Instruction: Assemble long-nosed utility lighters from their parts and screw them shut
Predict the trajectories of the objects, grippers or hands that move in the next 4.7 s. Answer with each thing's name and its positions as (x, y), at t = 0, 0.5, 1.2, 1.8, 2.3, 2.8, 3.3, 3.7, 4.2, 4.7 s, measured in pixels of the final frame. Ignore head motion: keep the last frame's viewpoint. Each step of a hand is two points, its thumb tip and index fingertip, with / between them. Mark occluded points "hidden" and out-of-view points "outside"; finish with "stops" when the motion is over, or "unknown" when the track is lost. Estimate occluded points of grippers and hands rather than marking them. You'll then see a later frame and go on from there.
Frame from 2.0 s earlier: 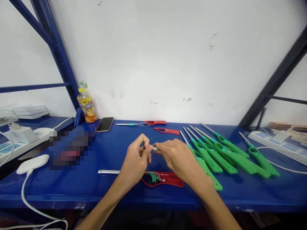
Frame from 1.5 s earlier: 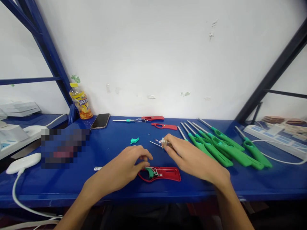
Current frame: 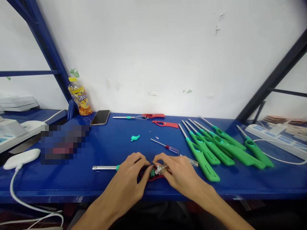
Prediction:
red long-nosed lighter body: (152, 174) (153, 175) (155, 176) (155, 176) (154, 179) (154, 177) (155, 180) (155, 179) (153, 173) (152, 172)
clear lighter fuel tank: (162, 169) (166, 165) (161, 164) (162, 163) (161, 165) (161, 165) (161, 168) (161, 168) (166, 163) (164, 170)
left hand: (150, 166)/(153, 171) (151, 163)/(154, 168) (152, 165)/(158, 166) (152, 166)/(158, 166) (153, 166)/(158, 167) (153, 169)/(157, 171) (150, 169)/(158, 170) (149, 169)/(159, 170) (156, 175)/(156, 164) (149, 176)/(152, 165)
right hand: (161, 166)/(154, 164) (160, 165)/(156, 162) (161, 162)/(165, 174) (163, 161)/(167, 174) (163, 163)/(166, 174) (164, 166)/(158, 171) (163, 167)/(157, 171) (162, 168)/(157, 169) (163, 166)/(158, 160) (163, 166)/(162, 168)

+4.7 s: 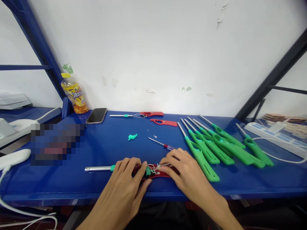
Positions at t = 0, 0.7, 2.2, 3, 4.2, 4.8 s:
red long-nosed lighter body: (149, 171) (149, 169) (152, 171) (150, 171) (141, 170) (144, 171)
red handle cover half: (164, 122) (164, 122) (164, 122) (162, 125) (154, 170) (154, 170)
left hand: (146, 175)/(149, 163) (145, 174)/(153, 165) (146, 178)/(155, 164) (144, 178)/(152, 167) (129, 164)/(139, 164) (131, 163)/(141, 167)
right hand: (161, 165)/(160, 166) (164, 165)/(156, 164) (166, 139)/(161, 136) (168, 128)/(166, 124) (165, 173)/(158, 171) (166, 175)/(159, 173)

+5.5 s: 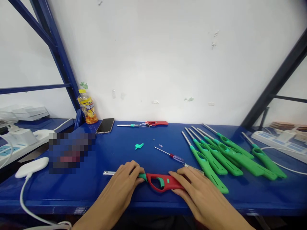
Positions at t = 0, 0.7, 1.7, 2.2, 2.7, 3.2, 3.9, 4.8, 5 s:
red long-nosed lighter body: (153, 182) (155, 188) (147, 177) (145, 176) (146, 177) (146, 175) (142, 175) stops
red handle cover half: (166, 182) (168, 190) (161, 176) (162, 177) (163, 178) (164, 176) (160, 176) stops
small screwdriver with purple and red handle: (171, 156) (171, 156) (167, 144) (165, 137) (160, 138) (164, 138) (180, 141) (180, 170) (180, 171)
left hand: (140, 174)/(144, 175) (136, 178)/(150, 177) (149, 183)/(152, 166) (147, 182)/(155, 171) (148, 181)/(155, 172) (149, 181)/(154, 171) (142, 180)/(154, 171) stops
right hand: (176, 190)/(169, 174) (172, 199)/(166, 184) (170, 146)/(170, 146) (159, 142)/(161, 138) (158, 144)/(158, 140) (160, 143)/(159, 140) (167, 143)/(165, 145) (170, 167)/(167, 175) (168, 168)/(167, 176)

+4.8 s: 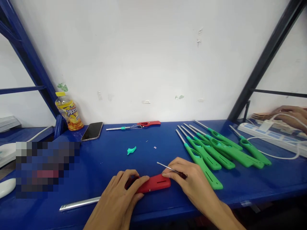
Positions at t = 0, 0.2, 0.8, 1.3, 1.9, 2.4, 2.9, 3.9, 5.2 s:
small screwdriver with purple and red handle: (176, 172) (176, 173) (175, 178) (178, 184) (179, 187) (179, 185) (184, 188) (201, 150) (177, 154)
right hand: (165, 171)/(163, 179) (164, 172)/(163, 180) (164, 176)/(161, 182) (169, 181)/(161, 181) (169, 182)/(161, 184) (170, 181)/(162, 183) (169, 185)/(163, 178) (189, 154)/(186, 146) (169, 157)/(165, 142)

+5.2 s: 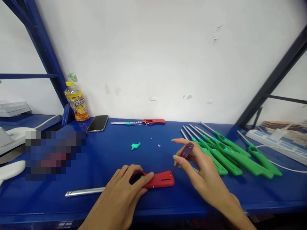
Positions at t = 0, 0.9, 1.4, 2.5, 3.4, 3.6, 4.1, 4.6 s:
small screwdriver with purple and red handle: (184, 153) (177, 156) (178, 154) (177, 157) (180, 156) stops
right hand: (176, 155)/(172, 140) (176, 149)/(170, 139) (180, 150)/(172, 134) (175, 155)/(172, 134) (184, 150)/(172, 138) (182, 149)/(174, 142) (181, 149)/(171, 138) (181, 152)/(173, 143)

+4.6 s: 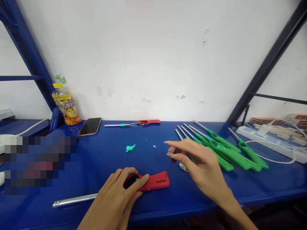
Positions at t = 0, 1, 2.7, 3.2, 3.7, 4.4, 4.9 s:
red long-nosed lighter body: (136, 182) (136, 182) (140, 185) (145, 194) (172, 168) (198, 142) (184, 147)
red handle cover half: (154, 181) (155, 182) (161, 186) (172, 200) (191, 179) (210, 158) (193, 155)
small screwdriver with purple and red handle: (174, 158) (177, 159) (159, 164) stops
left hand: (135, 188)/(150, 177) (136, 189)/(150, 177) (126, 188)/(140, 175) (117, 181)/(133, 174) (126, 181)/(138, 171) (131, 184)/(142, 178) (158, 186)/(169, 180)
right hand: (175, 153)/(167, 144) (174, 159)/(167, 149) (171, 195)/(162, 180) unknown

